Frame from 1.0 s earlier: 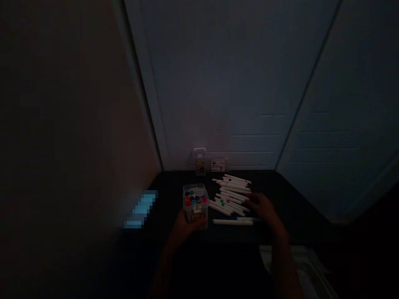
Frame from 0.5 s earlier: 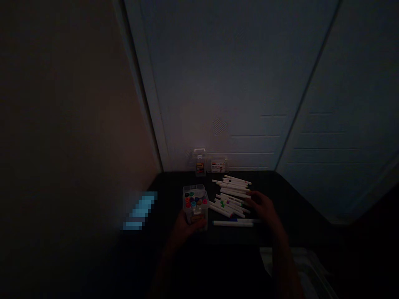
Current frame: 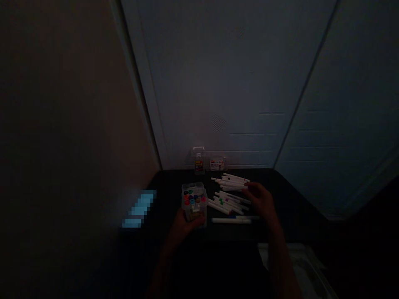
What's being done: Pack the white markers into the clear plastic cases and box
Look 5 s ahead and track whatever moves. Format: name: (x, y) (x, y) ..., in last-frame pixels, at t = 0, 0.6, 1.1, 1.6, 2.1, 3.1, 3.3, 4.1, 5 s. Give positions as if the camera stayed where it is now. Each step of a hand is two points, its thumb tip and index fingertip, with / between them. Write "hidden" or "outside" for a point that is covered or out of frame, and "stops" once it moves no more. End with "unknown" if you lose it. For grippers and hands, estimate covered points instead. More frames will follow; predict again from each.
white marker with yellow end: hidden hidden hidden hidden hidden (235, 188) (234, 187) (254, 172) (239, 182)
right hand: (243, 189)/(245, 186) (244, 201)/(243, 198) (244, 201)/(241, 195) (239, 194)/(237, 189) (241, 198)/(240, 194) (246, 190)/(245, 184) (246, 191)/(244, 186) (254, 185)/(254, 184) (241, 175)/(236, 172)

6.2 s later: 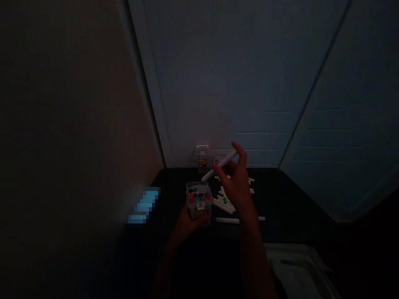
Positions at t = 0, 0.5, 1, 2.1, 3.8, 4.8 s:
white marker with yellow end: (219, 165) (203, 175) (199, 187) (198, 190) stops
right hand: (212, 165)/(230, 143) (201, 182)/(197, 162) (197, 184)/(196, 188) (233, 177)/(229, 177) (251, 192)/(249, 183) (241, 186)/(242, 182)

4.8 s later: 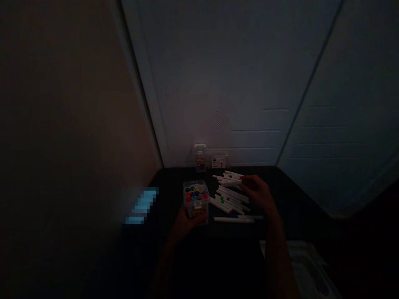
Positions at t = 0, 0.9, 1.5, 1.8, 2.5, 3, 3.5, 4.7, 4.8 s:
white marker with pink end: hidden (235, 188) (235, 188) (235, 188) (238, 184) (244, 182) (245, 174) (205, 174) (202, 176)
right hand: (240, 184)/(240, 180) (249, 191)/(246, 191) (248, 193)/(245, 192) (248, 190)/(246, 189) (251, 184)/(249, 184) (254, 175)/(254, 175) (244, 174)/(244, 170) (204, 178)/(201, 166) (201, 180)/(195, 169)

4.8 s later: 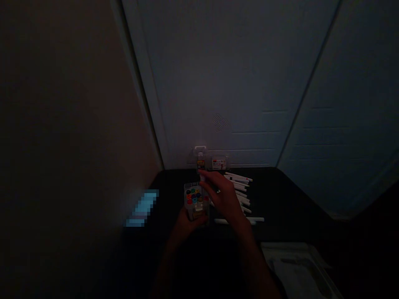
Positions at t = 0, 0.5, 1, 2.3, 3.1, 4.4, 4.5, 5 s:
white marker with pink end: (203, 179) (201, 191) (202, 191) (202, 190) (204, 186) (244, 164) (242, 164) (211, 172)
right hand: (201, 183)/(196, 172) (202, 188)/(196, 187) (204, 189)/(202, 189) (203, 190)/(203, 189) (204, 187)/(204, 187) (232, 165)/(234, 166) (230, 164)/(229, 167) (202, 185)/(201, 175)

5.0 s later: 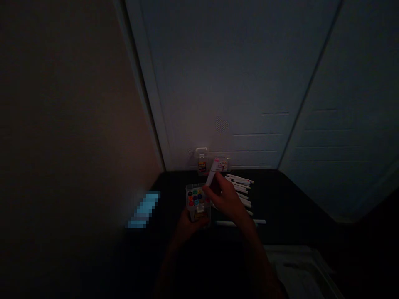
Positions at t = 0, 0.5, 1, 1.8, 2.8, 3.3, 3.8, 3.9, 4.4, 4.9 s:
white marker with pink end: (212, 174) (204, 186) (203, 192) stops
right hand: (204, 187)/(202, 177) (203, 187)/(200, 184) (205, 190)/(200, 188) (237, 188)/(236, 184) (237, 195)/(237, 193) unknown

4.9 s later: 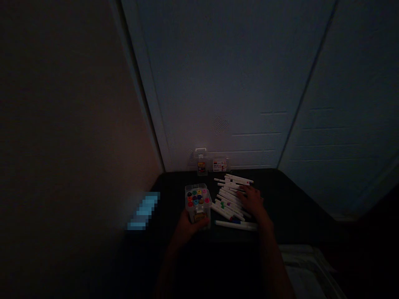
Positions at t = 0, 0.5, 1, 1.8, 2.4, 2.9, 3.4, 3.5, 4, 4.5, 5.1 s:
right hand: (238, 192)/(238, 188) (253, 190)/(249, 187) (249, 190)/(247, 184) (242, 191)/(244, 184) (244, 192)/(244, 186) (250, 177)/(248, 173) (246, 181)/(244, 177) (248, 182)/(246, 178) stops

